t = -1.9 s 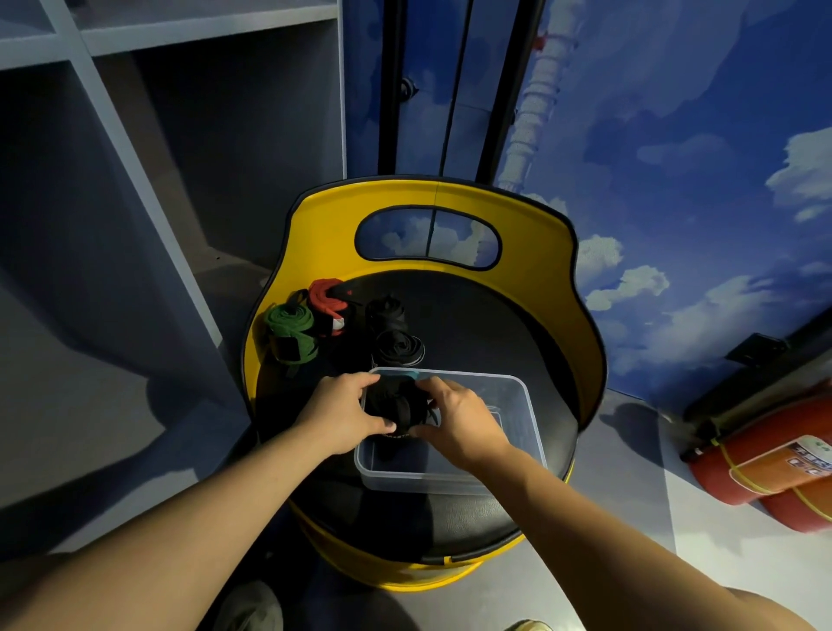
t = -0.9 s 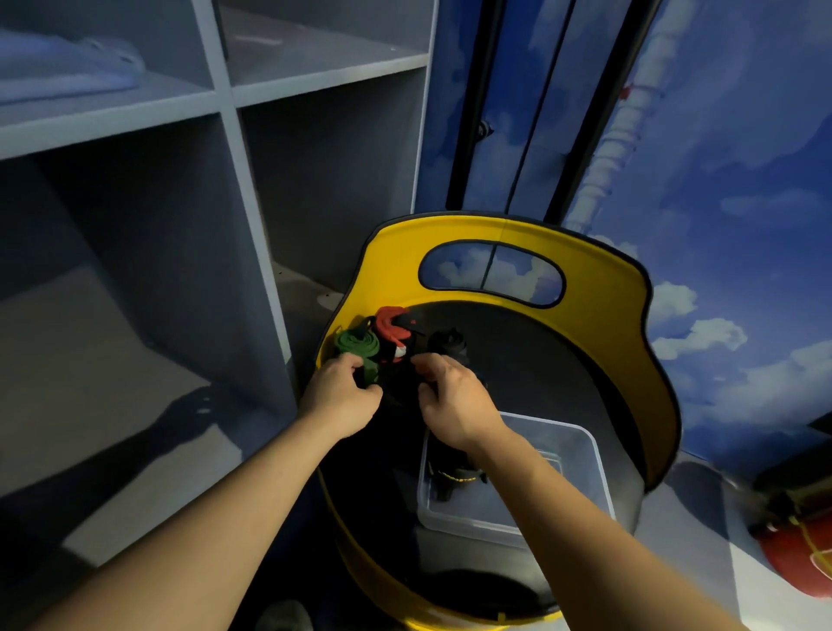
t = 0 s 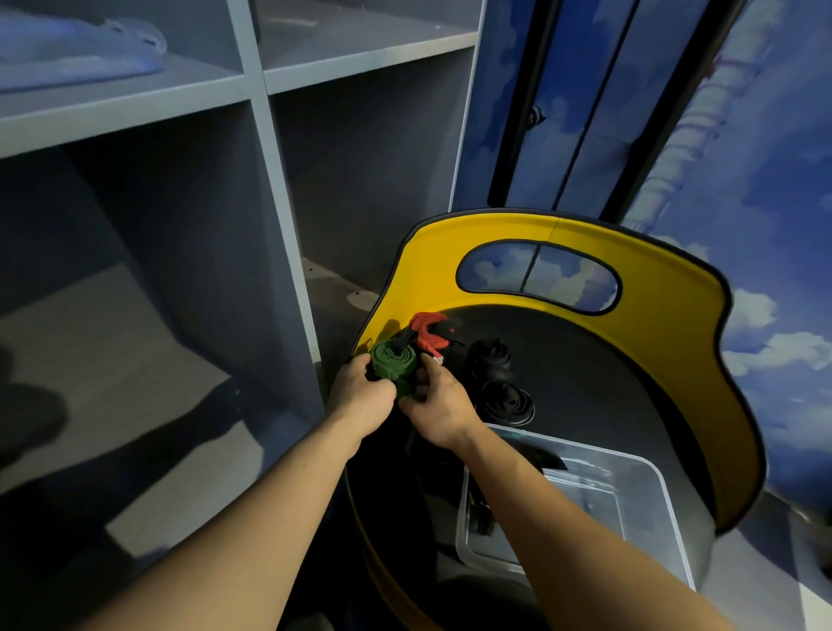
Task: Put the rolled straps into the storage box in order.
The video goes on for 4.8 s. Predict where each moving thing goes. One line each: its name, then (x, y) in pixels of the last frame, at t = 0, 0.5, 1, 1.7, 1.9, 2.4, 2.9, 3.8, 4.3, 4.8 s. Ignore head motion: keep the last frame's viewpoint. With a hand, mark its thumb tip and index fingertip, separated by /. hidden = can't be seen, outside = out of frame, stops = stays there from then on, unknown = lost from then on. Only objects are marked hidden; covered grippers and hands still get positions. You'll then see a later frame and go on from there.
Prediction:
black rolled strap with yellow markings: (481, 501) (481, 501) (481, 501) (513, 488) (512, 489) (508, 471) (501, 480) (482, 476) stops
green rolled strap: (394, 363) (439, 354) (598, 412) (587, 479) (580, 480) (570, 468) (567, 471) (566, 476) (573, 496) (573, 496)
left hand: (387, 389)/(376, 355) (421, 384)/(419, 341) (558, 451)/(576, 409) (542, 476)/(564, 443) (545, 479)/(564, 444) (554, 485)/(553, 433) (542, 487)/(556, 448) (536, 455)/(530, 421) (492, 418)/(469, 386) (495, 428)/(495, 404)
right hand: (404, 400)/(416, 361) (424, 394)/(459, 351) (574, 450)/(615, 397) (582, 521)/(601, 467) (575, 522)/(594, 468) (564, 505)/(583, 451) (571, 507)/(579, 450) (573, 462)/(590, 412) (528, 423)/(546, 387) (514, 419)/(520, 405)

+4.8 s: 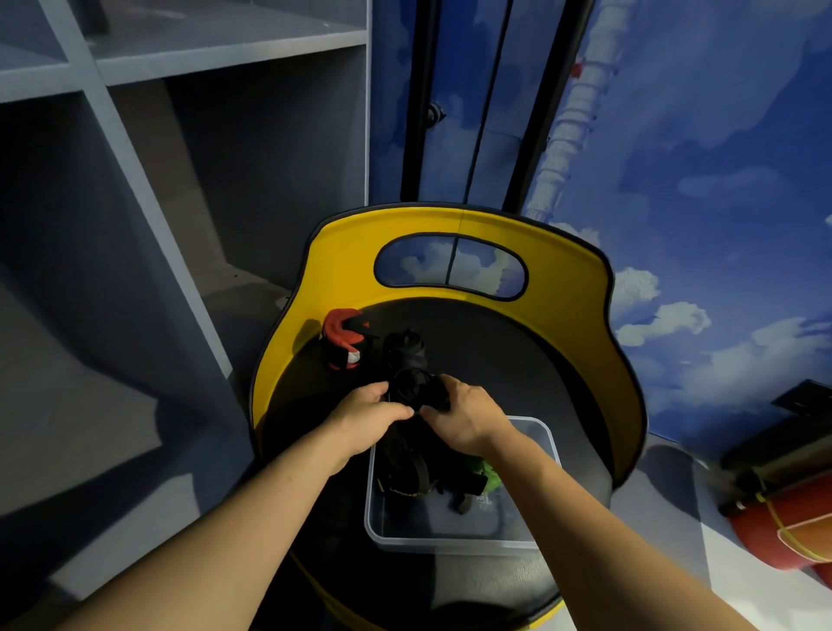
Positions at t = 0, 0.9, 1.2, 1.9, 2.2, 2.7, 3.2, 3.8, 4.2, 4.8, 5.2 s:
green rolled strap: (478, 476) (478, 476) (478, 476) (478, 476) (479, 467) (479, 451) (481, 450) (483, 452) (486, 455) (488, 463) (489, 467)
black rolled strap with teal label: (415, 390) (417, 370) (433, 356) (529, 430) (547, 479) (543, 502) (532, 511) (526, 517) (524, 529) (527, 518) (531, 518)
left hand: (406, 415)/(407, 392) (395, 394)/(389, 353) (406, 375)/(398, 333) (508, 443)/(496, 397) (512, 496)/(510, 453) (470, 485)/(478, 415) (476, 469)/(480, 415) (471, 466)/(477, 413) (476, 469)/(478, 413) (480, 477)/(480, 419) (473, 482)/(475, 428)
right hand: (422, 404)/(431, 390) (431, 398)/(444, 346) (441, 382)/(458, 331) (512, 463)/(538, 390) (535, 513)/(533, 432) (550, 539)/(539, 459) (531, 549)/(509, 465) (542, 552)/(499, 473) (535, 561)/(491, 496) (511, 512)/(505, 480) (514, 512)/(511, 485)

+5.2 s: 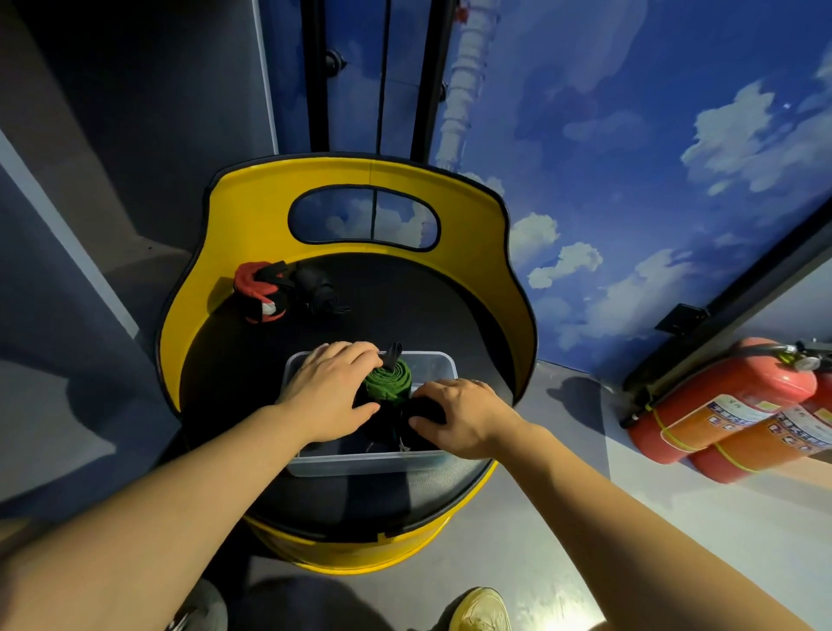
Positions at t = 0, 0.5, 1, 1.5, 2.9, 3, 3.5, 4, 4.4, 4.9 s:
green rolled strap: (387, 383) (365, 381) stops
red rolled strap: (260, 290) (260, 290) (260, 290) (263, 291) (308, 286) (316, 294) (337, 312) (360, 339) (377, 355) (370, 392)
left hand: (381, 402)/(383, 357) (338, 365)/(335, 340) (280, 340)/(268, 310) (252, 305)/(222, 275) (296, 309)/(269, 255) (299, 313)/(279, 264) (294, 321)/(321, 286) (313, 338)/(349, 320) (327, 350)/(346, 329) (324, 410)/(328, 362)
right hand: (412, 419)/(416, 402) (393, 379)/(391, 361) (317, 341)/(323, 313) (276, 316)/(292, 284) (332, 300)/(331, 262) (339, 305)/(340, 270) (337, 343)/(373, 282) (338, 386)/(353, 284) (361, 397)/(368, 314) (354, 433)/(354, 348)

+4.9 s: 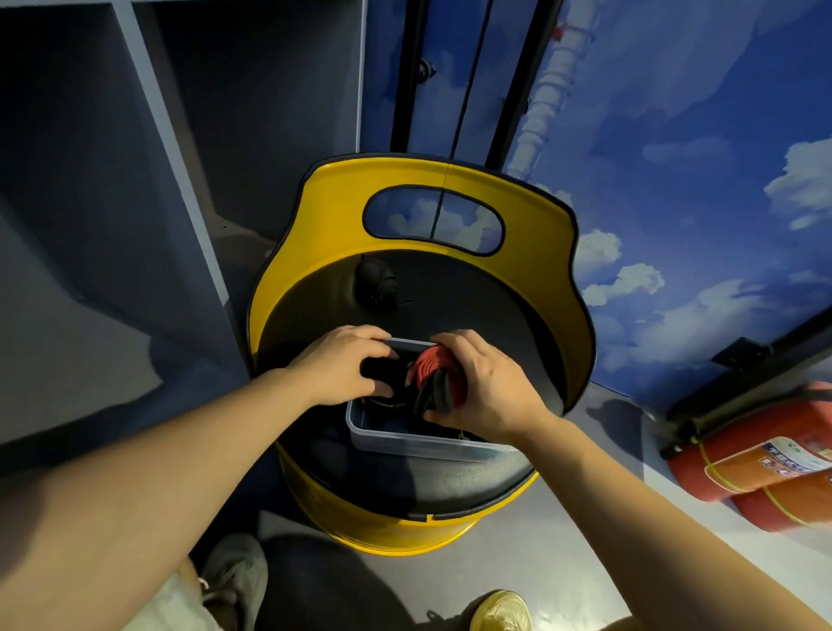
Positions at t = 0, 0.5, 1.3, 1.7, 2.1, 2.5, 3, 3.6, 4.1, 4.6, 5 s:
red rolled strap: (437, 381) (419, 407) (417, 408) (411, 408) (403, 412) (402, 413) (399, 418) (424, 414) stops
left hand: (393, 392)/(398, 348) (392, 384)/(400, 351) (388, 379)/(395, 350) (390, 383)/(396, 353) (391, 383)/(396, 354) (392, 384)/(395, 352) (394, 372)/(399, 346) (393, 358)/(394, 340) (386, 320)/(381, 304) (372, 293)/(348, 271) (372, 274)/(373, 280)
right hand: (426, 415)/(432, 337) (416, 436)/(428, 365) (412, 445)/(417, 378) (403, 436)/(416, 384) (400, 437)/(416, 381) (396, 448)/(417, 386) (385, 458)/(407, 388) (413, 416)/(415, 367) (418, 333)/(422, 309) (389, 299)/(399, 281) (388, 298)/(389, 289)

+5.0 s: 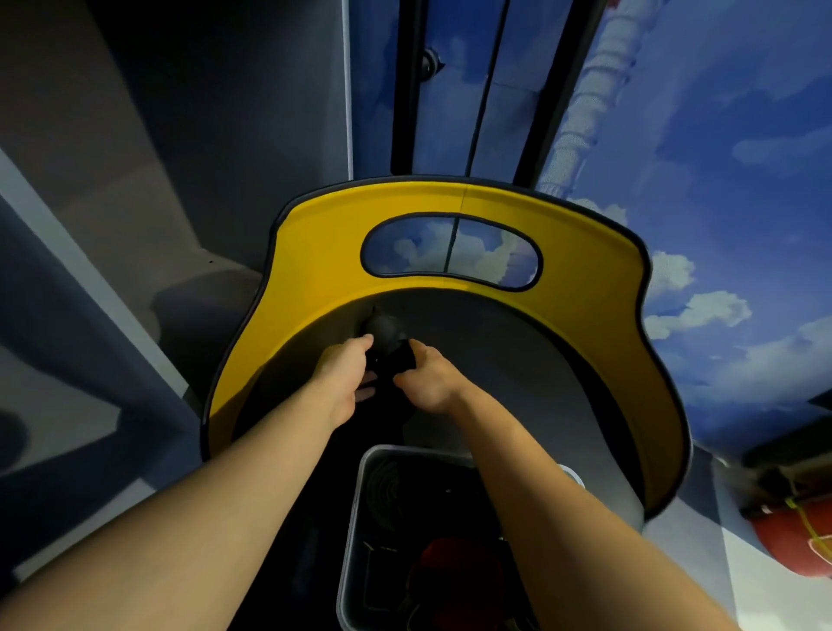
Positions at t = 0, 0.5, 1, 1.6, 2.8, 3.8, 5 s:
green rolled strap: (496, 511) (496, 511) (496, 511) hidden (508, 520) (504, 518) (481, 468)
plain black rolled strap: (386, 342) (420, 316) (531, 420) (590, 486) (568, 501) (564, 519) (531, 476)
clear plastic storage box: (462, 553) (462, 553) (462, 553) (462, 553) (462, 553) (462, 553) (468, 522)
left hand: (373, 339)/(376, 343) (406, 341)/(391, 303) (526, 423)/(500, 373) (555, 475)/(561, 434) (512, 529)/(526, 463) (515, 534)/(513, 461) (500, 482)/(484, 416)
right hand: (396, 377)/(397, 356) (450, 325)/(443, 340) (538, 442)/(546, 427) (578, 503)/(590, 459) (537, 514)/(563, 461) (551, 517)/(551, 465) (549, 472)/(523, 452)

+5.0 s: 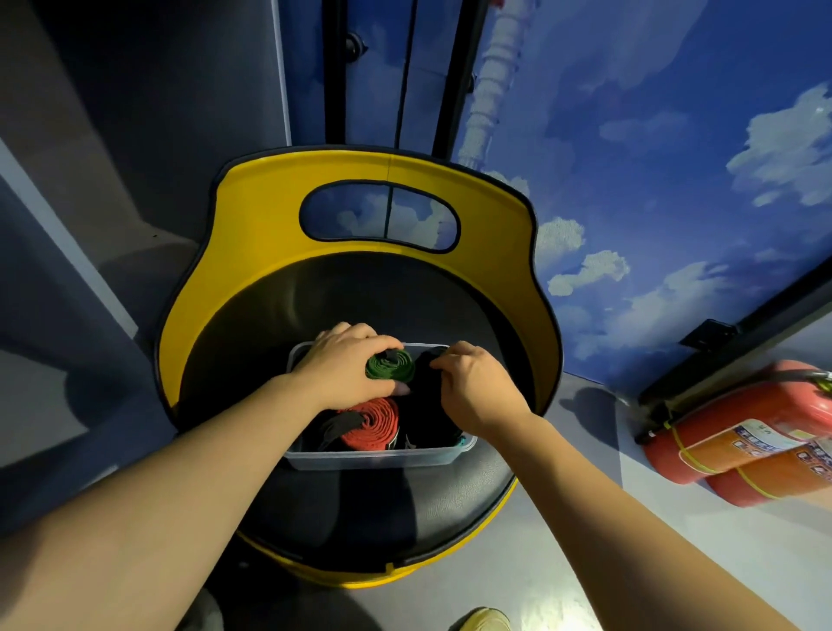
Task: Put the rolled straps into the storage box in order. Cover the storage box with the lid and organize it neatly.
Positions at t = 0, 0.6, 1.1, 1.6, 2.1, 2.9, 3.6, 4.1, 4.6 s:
plain black rolled strap: (430, 373) hidden hidden hidden (444, 430) stops
clear plastic storage box: (380, 406) (365, 415) stops
left hand: (409, 383)/(402, 340) (377, 397)/(381, 347) (380, 395)/(389, 352) (381, 395)/(383, 347) (295, 310)/(291, 232) unknown
right hand: (447, 375)/(432, 366) (390, 391)/(396, 346) (389, 390)/(399, 347) (385, 391)/(395, 347) (360, 283)/(376, 227) unknown

